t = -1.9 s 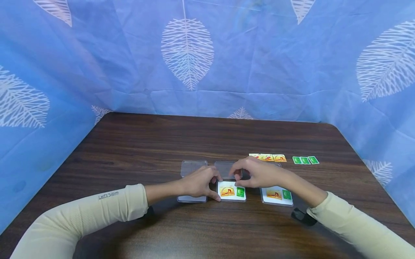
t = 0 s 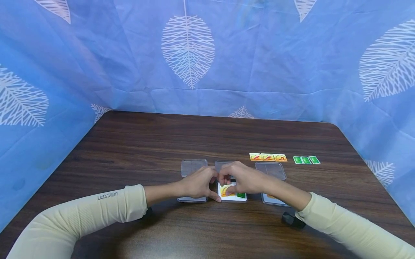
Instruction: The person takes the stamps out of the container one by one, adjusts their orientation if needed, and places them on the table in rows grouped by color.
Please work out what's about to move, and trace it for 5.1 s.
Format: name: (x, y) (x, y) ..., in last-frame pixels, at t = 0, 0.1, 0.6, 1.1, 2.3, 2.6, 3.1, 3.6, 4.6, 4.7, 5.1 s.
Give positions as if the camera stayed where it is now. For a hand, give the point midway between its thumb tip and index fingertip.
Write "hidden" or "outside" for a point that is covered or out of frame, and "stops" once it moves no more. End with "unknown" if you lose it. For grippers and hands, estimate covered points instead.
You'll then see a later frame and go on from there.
yellow-orange stamp: (228, 191) (228, 191) (228, 191) (229, 190) (234, 185) (239, 182) (243, 174) (245, 164) (246, 158) stops
right hand: (229, 191) (229, 191) (228, 191) (232, 185) (239, 181) (243, 177) (247, 170) (249, 160) (252, 154) (252, 153) (248, 152)

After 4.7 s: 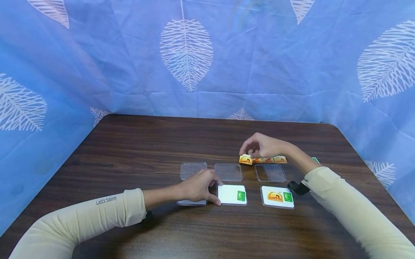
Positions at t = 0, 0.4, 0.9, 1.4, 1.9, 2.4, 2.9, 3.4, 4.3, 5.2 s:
right hand: (251, 155) (247, 154) (247, 154) (248, 153) (247, 153) (246, 155) (246, 156) (246, 156) (244, 174) (244, 194)

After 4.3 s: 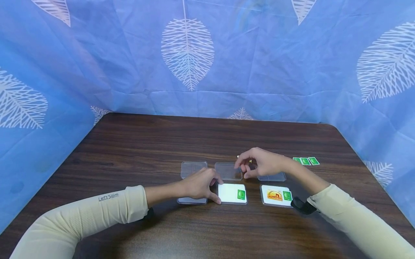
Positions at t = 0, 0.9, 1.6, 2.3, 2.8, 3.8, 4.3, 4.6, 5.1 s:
green stamp: (241, 194) (241, 194) (242, 194) (241, 194) (241, 193) (243, 193) (244, 193) (245, 192) (249, 190)
right hand: (244, 173) (245, 193) (244, 194) (245, 194) (244, 192) (246, 191) (248, 191) (247, 190) (251, 187)

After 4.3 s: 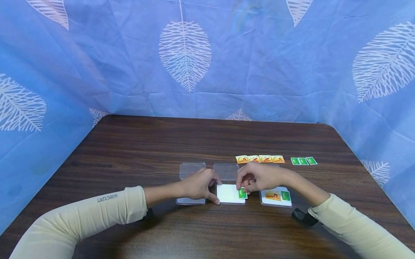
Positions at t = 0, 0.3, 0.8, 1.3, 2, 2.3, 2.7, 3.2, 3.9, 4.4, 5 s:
green stamp: (243, 193) (243, 193) (247, 190) (253, 185) (264, 181) (268, 179) (273, 176) (283, 170) (294, 168) (296, 168) (307, 165)
right hand: (246, 191) (245, 191) (249, 187) (256, 182) (268, 177) (271, 175) (276, 172) (287, 167) (299, 164) (301, 164) (313, 160)

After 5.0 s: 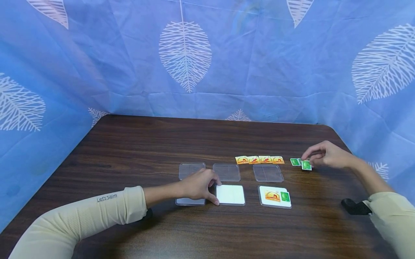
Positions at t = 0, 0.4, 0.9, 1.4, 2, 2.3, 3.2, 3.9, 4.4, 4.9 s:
green stamp: (306, 165) (314, 165) (319, 163) (321, 161) (319, 161) (319, 162) hidden (320, 162) stops
right hand: (312, 161) (320, 161) (326, 162) (326, 157) (323, 158) (323, 158) (321, 162) (296, 192) (291, 197) (290, 198)

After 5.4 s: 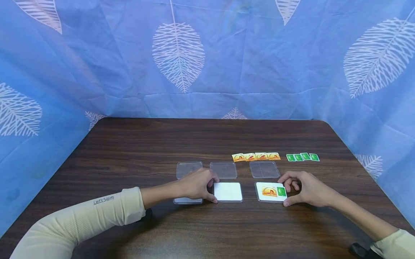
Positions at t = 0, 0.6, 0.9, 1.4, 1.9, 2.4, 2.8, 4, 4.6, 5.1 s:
yellow-orange stamp: (270, 191) (270, 191) (270, 191) (270, 191) (269, 192) (269, 192) (270, 193) (269, 191) (263, 188) (258, 179)
left hand: (223, 193) (237, 186) (252, 187) (270, 183) (275, 188) (277, 190) (279, 190) (276, 187) (273, 186) (266, 177)

